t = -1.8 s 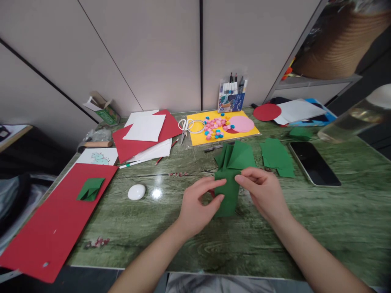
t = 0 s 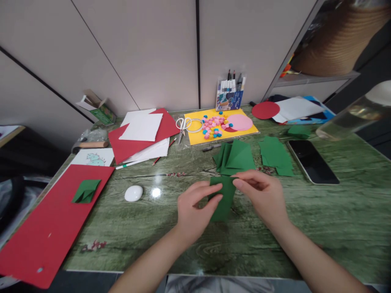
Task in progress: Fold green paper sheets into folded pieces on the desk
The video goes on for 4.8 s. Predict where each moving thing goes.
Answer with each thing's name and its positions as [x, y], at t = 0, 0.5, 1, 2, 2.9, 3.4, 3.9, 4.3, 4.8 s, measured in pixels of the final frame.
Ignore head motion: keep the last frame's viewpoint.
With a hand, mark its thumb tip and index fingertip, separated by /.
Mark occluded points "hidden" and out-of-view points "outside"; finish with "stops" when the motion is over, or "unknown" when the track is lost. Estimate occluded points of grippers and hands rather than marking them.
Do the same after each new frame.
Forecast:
green paper sheet: [224, 198] [224, 201] [224, 201] [225, 201] [222, 197] [220, 194] [219, 191] [217, 187] [217, 186]
left hand: [219, 195]/[223, 187] [220, 195]/[221, 184] [220, 195]/[221, 183] [220, 196]/[223, 185] [219, 192]/[220, 178] [216, 189]/[216, 176] [215, 188]/[213, 173] [216, 190]/[213, 170] [216, 189]/[212, 170]
right hand: [233, 181]/[233, 181] [234, 177]/[231, 178] [230, 178]/[230, 182] [230, 178]/[229, 181] [224, 178]/[244, 190] [224, 179]/[235, 191] [222, 181]/[230, 191] stops

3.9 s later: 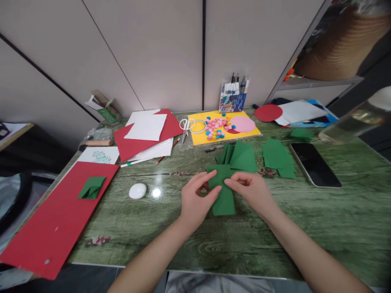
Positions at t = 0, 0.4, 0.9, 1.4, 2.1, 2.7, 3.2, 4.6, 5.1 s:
green paper sheet: [222, 190] [220, 186] [220, 185] [220, 184] [219, 181] [217, 177] [215, 175] stops
left hand: [218, 187]/[217, 172] [220, 189]/[217, 170] [219, 188]/[215, 169] [215, 185]/[215, 168] [218, 187]/[214, 166] [220, 190]/[212, 163] [219, 190]/[209, 161] [222, 192]/[208, 158] [215, 181]/[207, 157]

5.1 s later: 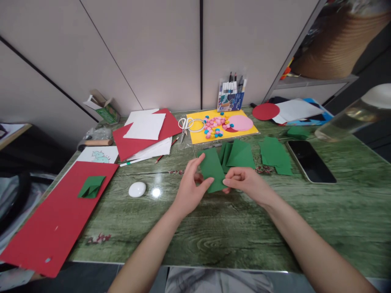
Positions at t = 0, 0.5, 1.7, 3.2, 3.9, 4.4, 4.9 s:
green paper sheet: [213, 170] [222, 177] [217, 173] [214, 168] [208, 166] [217, 175] [211, 181]
left hand: [213, 178]/[205, 155] [223, 195]/[219, 162] [221, 190]/[211, 157] [211, 178]/[203, 152] [212, 179]/[196, 149] [220, 189]/[214, 158] [218, 186]/[221, 170]
right hand: [223, 181]/[226, 184] [226, 174]/[231, 179] [221, 180]/[230, 185] [225, 182]/[232, 190] [223, 185]/[227, 188] [224, 174]/[227, 180] [218, 182]/[222, 190]

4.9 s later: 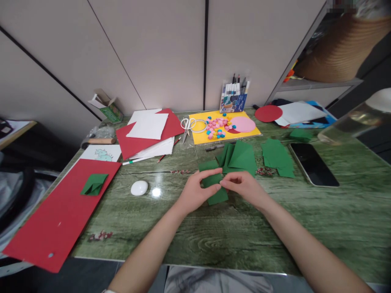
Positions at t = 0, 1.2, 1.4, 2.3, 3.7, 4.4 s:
green paper sheet: [213, 181] [213, 184] [220, 195] [209, 178] [219, 199] [211, 188]
left hand: [220, 186]/[223, 171] [212, 177]/[213, 160] [221, 186]/[226, 171] [204, 169]/[206, 155] [218, 183]/[218, 174] [181, 158]/[178, 151]
right hand: [220, 182]/[224, 190] [224, 180]/[224, 186] [221, 177]/[225, 184] [223, 180]/[225, 186] [218, 188]/[222, 194] [224, 189]/[229, 194]

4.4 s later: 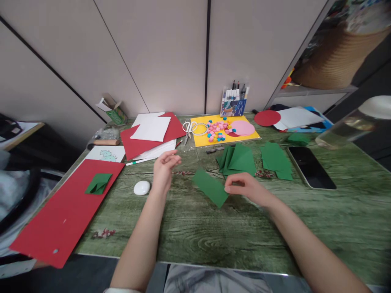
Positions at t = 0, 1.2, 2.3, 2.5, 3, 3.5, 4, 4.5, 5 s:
green paper sheet: [211, 188] [209, 178] [212, 177] [217, 172] [222, 179] [224, 186] [222, 188] [221, 188] [223, 167]
left hand: [182, 159]/[179, 152] [206, 193]/[216, 165] [211, 180]/[212, 173] [212, 176]/[211, 167] [216, 180]/[217, 173] [209, 182]/[215, 182] [207, 186]/[206, 184] [206, 185]/[201, 185] [209, 169]/[203, 162]
right hand: [223, 189]/[228, 194] [222, 186]/[222, 191] [222, 182]/[221, 163] [231, 172]/[231, 165] [227, 179]/[224, 174] [232, 180]/[227, 181] [237, 185]/[232, 186] [234, 187]/[236, 187] [237, 172]/[232, 171]

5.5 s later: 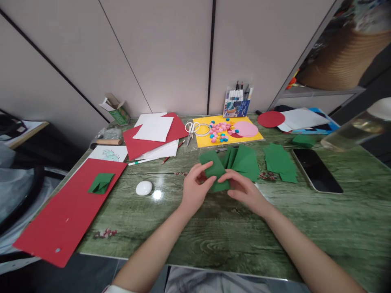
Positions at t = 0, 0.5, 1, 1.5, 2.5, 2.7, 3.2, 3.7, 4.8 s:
green paper sheet: [214, 171] [227, 184] [229, 185] [230, 187] [231, 188] [229, 186] [229, 186] [232, 189] [233, 189]
left hand: [216, 177]/[213, 164] [225, 191]/[229, 175] [225, 191]/[230, 175] [225, 192]/[231, 177] [227, 194]/[231, 176] [225, 193]/[230, 173] [225, 193]/[229, 173] [226, 196]/[233, 177] [227, 196]/[233, 177]
right hand: [228, 189]/[223, 182] [228, 180]/[228, 181] [229, 180]/[237, 185] [234, 176]/[242, 181] [235, 175]/[240, 178] [230, 182]/[239, 187] [229, 180]/[240, 188] [235, 175]/[251, 184] [235, 178]/[249, 186]

